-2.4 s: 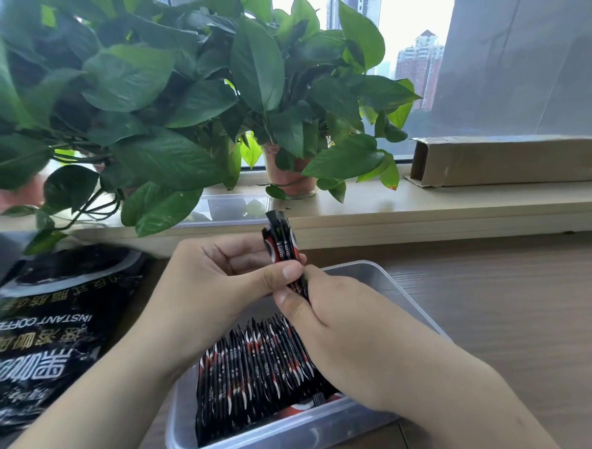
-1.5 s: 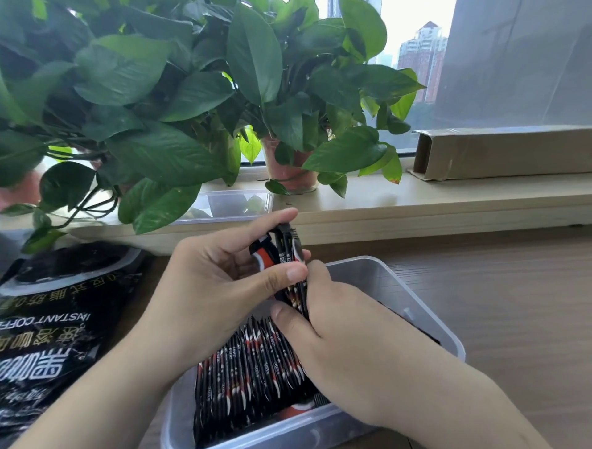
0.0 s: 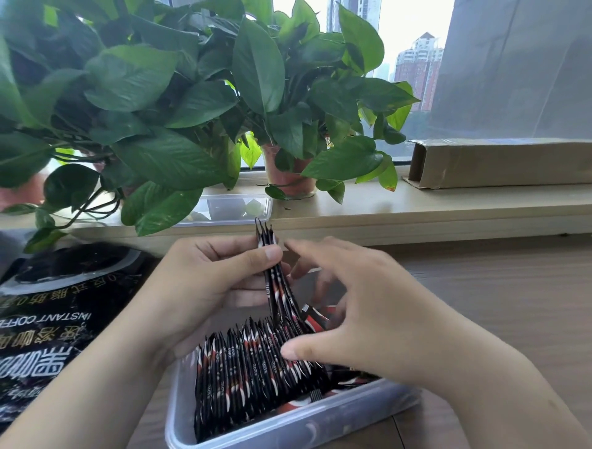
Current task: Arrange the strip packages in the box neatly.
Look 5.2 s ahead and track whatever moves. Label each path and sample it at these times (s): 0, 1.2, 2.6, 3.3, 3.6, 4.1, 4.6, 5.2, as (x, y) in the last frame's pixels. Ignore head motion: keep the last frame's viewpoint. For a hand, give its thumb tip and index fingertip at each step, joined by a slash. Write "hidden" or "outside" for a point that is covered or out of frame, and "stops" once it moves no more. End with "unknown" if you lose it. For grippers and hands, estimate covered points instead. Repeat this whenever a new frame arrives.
clear plastic box: (303, 356) (303, 388) stops
bundle of black coffee sachets: (278, 276) (279, 291) (289, 291) (286, 281) (286, 286) (316, 275) (347, 276) (348, 281)
left hand: (278, 258)/(293, 254) (290, 291)/(296, 282) (294, 290)/(293, 280) (287, 276)/(284, 225) (282, 262)/(291, 262) (273, 238)/(279, 248) (310, 375)/(332, 388) (313, 403)/(349, 391)
right hand: (277, 350)/(271, 245) (356, 388)/(388, 402) (298, 284)/(294, 310) (257, 329)/(272, 291) (288, 309)/(280, 295) (319, 299)/(329, 300) (347, 283)/(355, 292) (351, 284)/(361, 294)

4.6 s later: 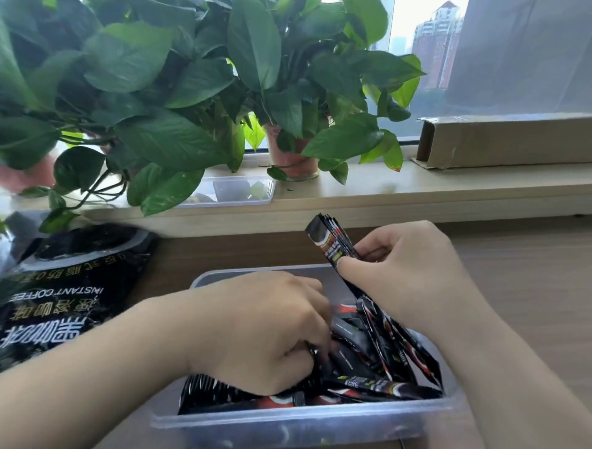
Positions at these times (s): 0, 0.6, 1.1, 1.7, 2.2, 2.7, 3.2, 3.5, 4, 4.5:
bundle of black coffee sachets: (340, 254) (342, 259) (350, 250) (318, 328) (314, 334) (312, 342) hidden hidden hidden hidden
bundle of black coffee sachets: hidden hidden hidden hidden hidden hidden hidden (336, 323) (331, 313) (331, 293)
left hand: (300, 345)/(323, 359) (303, 371)/(341, 363) (276, 353)/(318, 357) (274, 345)/(320, 355) (274, 335)/(316, 345) (275, 346)/(330, 317) (286, 365)/(338, 344) (282, 362)/(334, 348) (281, 361)/(327, 348) (289, 352)/(335, 342)
right hand: (341, 260)/(348, 270) (344, 261)/(354, 272) (344, 251)/(353, 260) (324, 335)/(355, 336) (296, 347)/(340, 335) (317, 333)/(325, 343) (333, 335)/(339, 319) (312, 356)/(344, 324) (337, 326)/(362, 316) (331, 306)/(368, 299)

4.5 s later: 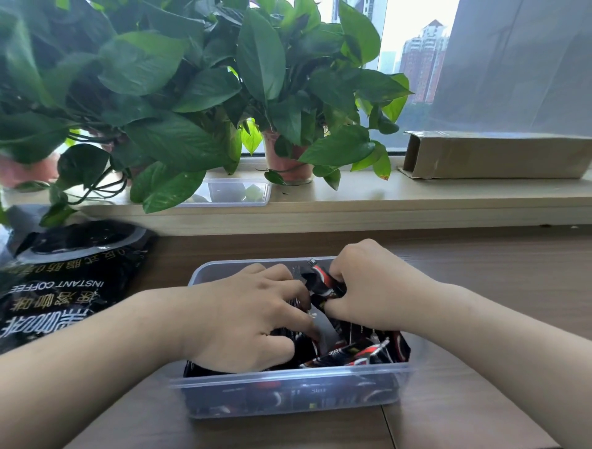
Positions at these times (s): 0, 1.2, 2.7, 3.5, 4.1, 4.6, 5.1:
bundle of black coffee sachets: (326, 287) (353, 251) (355, 260) (371, 262) (364, 262) stops
single black coffee sachet: hidden (263, 288) (321, 322) hidden hidden hidden hidden
left hand: (289, 336)/(329, 331) (278, 279)/(277, 274) (328, 296)/(298, 301) (323, 328)/(338, 327) (312, 323)/(323, 344) (321, 332)/(342, 355) (316, 330)/(338, 348)
right hand: (325, 299)/(358, 292) (342, 246)/(349, 258) (348, 258)/(348, 270) (369, 260)/(374, 278) (359, 259)/(380, 279) (361, 260)/(375, 276) (361, 260)/(380, 279)

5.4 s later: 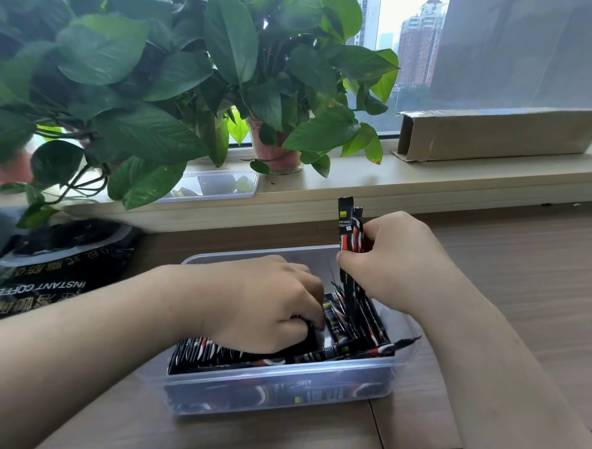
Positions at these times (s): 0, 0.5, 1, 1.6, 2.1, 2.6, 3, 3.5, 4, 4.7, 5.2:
bundle of black coffee sachets: (351, 250) (328, 273) (320, 295) (320, 296) (319, 302) (319, 307) (320, 308) (324, 310) (324, 310) hidden hidden
left hand: (309, 316)/(320, 331) (289, 315)/(330, 320) (277, 332)/(331, 325) (281, 316)/(318, 314) (278, 317)/(325, 314) (282, 293)/(305, 283) (276, 293)/(320, 287) (277, 307)/(327, 277) (277, 311)/(334, 296) (281, 307)/(338, 280) (278, 323)/(338, 305)
right hand: (345, 250)/(361, 267) (329, 273)/(335, 283) (315, 300)/(337, 306) (328, 287)/(335, 298) (325, 285)/(331, 298) (302, 277)/(331, 290) (306, 284)/(326, 298) (336, 240)/(330, 256) (340, 254)/(341, 267) (319, 307)/(314, 302) (339, 280)/(340, 274)

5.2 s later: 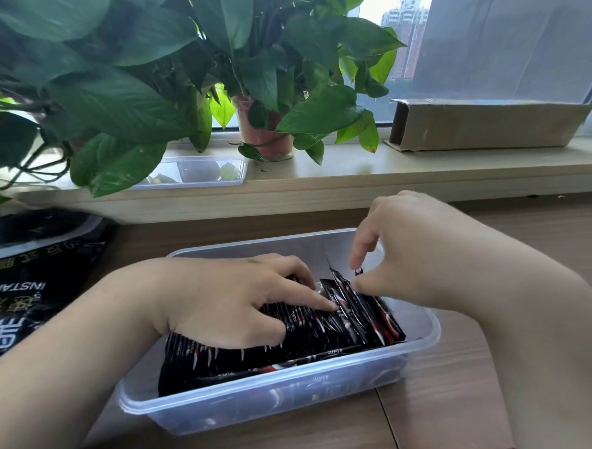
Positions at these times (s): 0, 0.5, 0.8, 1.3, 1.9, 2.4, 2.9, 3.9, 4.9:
left hand: (280, 326)/(346, 304) (276, 329)/(332, 316) (272, 328)/(332, 318) (276, 331)/(337, 317) (276, 328)/(337, 313) (270, 324)/(331, 320) (271, 323)/(333, 314) (279, 333)/(336, 283) (378, 324)/(334, 285)
right hand: (348, 276)/(349, 270) (319, 326)/(343, 287) (336, 298)/(338, 263) (349, 271)/(349, 258) (320, 286)/(334, 290) (319, 318)/(355, 293) (321, 290)/(350, 296) (342, 260)/(326, 268) (362, 228)/(355, 222)

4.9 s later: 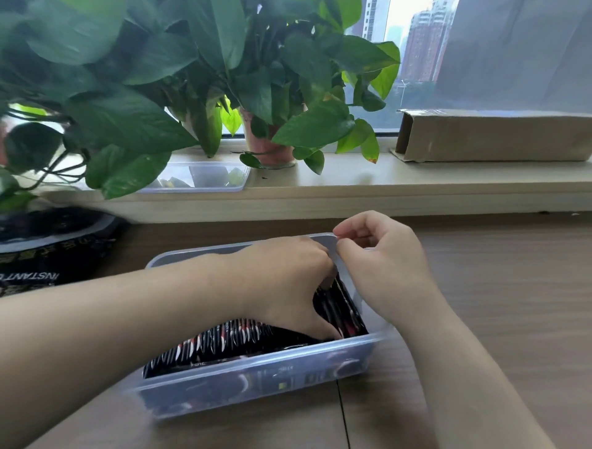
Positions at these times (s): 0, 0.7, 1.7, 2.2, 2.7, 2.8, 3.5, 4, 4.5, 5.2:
left hand: (346, 333)/(313, 293) (363, 321)/(333, 293) (315, 294)/(332, 312) (306, 290)/(319, 315) (320, 312)/(326, 326) (320, 315)/(333, 331) (332, 304)/(345, 296) (312, 278)/(314, 289) (302, 284)/(323, 310) (316, 281)/(333, 299)
right hand: (342, 240)/(334, 234) (346, 240)/(335, 233) (347, 239)/(337, 236) (347, 239)/(335, 236) (349, 243)/(333, 241) (349, 243)/(333, 240) (348, 244)/(331, 240) (354, 246)/(334, 239) (354, 242)/(340, 234) (357, 241)/(341, 234)

